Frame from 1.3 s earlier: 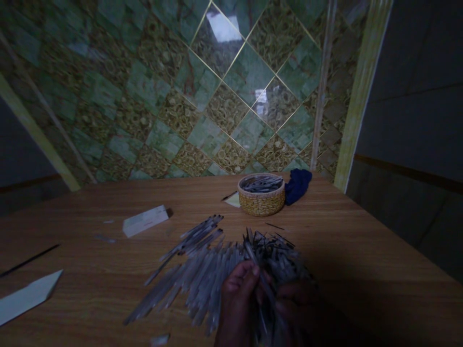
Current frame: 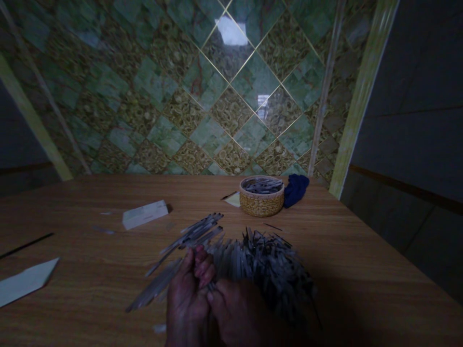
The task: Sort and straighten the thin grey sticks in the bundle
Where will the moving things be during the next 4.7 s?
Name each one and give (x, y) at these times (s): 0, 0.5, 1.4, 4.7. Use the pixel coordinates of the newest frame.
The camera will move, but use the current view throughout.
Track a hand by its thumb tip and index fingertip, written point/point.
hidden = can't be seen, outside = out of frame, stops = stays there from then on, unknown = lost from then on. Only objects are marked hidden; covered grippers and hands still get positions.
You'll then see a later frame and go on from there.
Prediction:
thin grey stick: (211, 285) (219, 270) (230, 259) (266, 304)
left hand: (196, 253)/(198, 253) (206, 239)/(210, 238) (233, 244)/(237, 250) (277, 283)/(278, 310)
right hand: (206, 296)/(205, 314) (217, 271)/(217, 296) (267, 246)/(269, 257) unknown

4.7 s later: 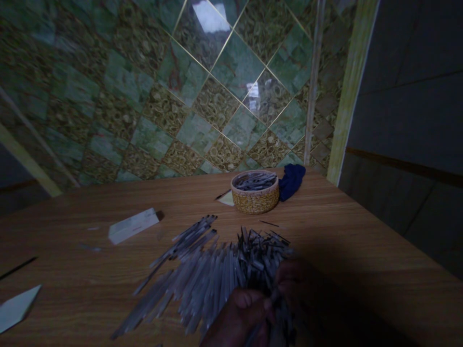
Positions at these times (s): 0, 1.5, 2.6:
left hand: (272, 297)/(275, 326) (235, 262)/(236, 270) (229, 263)/(226, 260)

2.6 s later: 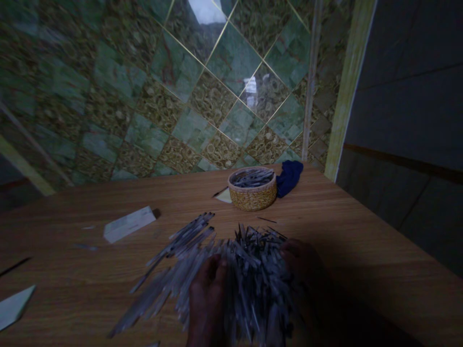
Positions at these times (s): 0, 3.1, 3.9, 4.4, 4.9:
thin grey stick: hidden (218, 248) (219, 279) (225, 309) (213, 276)
left hand: (225, 261)/(223, 257) (222, 242)/(221, 241) (221, 262)/(227, 269) (199, 269)/(200, 282) (212, 254)/(219, 260)
right hand: (282, 254)/(283, 258) (297, 236)/(292, 249) (230, 318)/(229, 327) (228, 336)/outside (293, 304)/(286, 301)

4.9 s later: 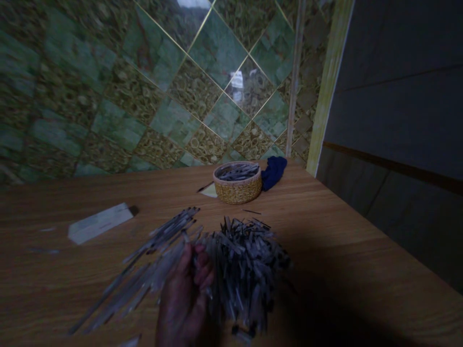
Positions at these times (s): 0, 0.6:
thin grey stick: (197, 265) (234, 291)
left hand: (195, 244)/(203, 250) (243, 260)/(251, 270)
right hand: (274, 285)/(268, 283) (277, 248)/(277, 258)

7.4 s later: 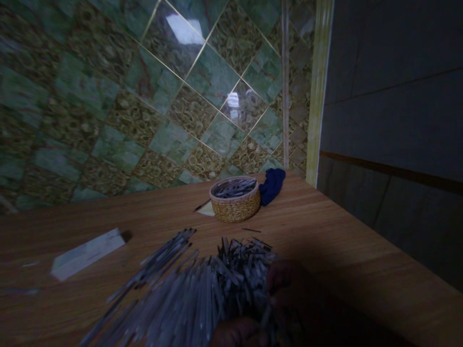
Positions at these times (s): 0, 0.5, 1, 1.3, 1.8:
right hand: (272, 307)/(269, 292) (286, 276)/(284, 266) (295, 244)/(299, 240) (281, 252)/(279, 252) (264, 313)/(249, 305)

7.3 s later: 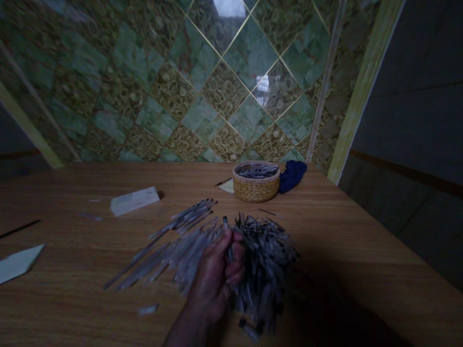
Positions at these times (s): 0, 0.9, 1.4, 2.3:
thin grey stick: (229, 249) (259, 298) (263, 301) hidden
left hand: (232, 232)/(240, 240) (272, 277)/(279, 306) (273, 282)/(278, 307) (274, 283)/(280, 313)
right hand: (290, 299)/(280, 285) (274, 261)/(283, 278) (278, 274)/(284, 285) (281, 276)/(283, 279)

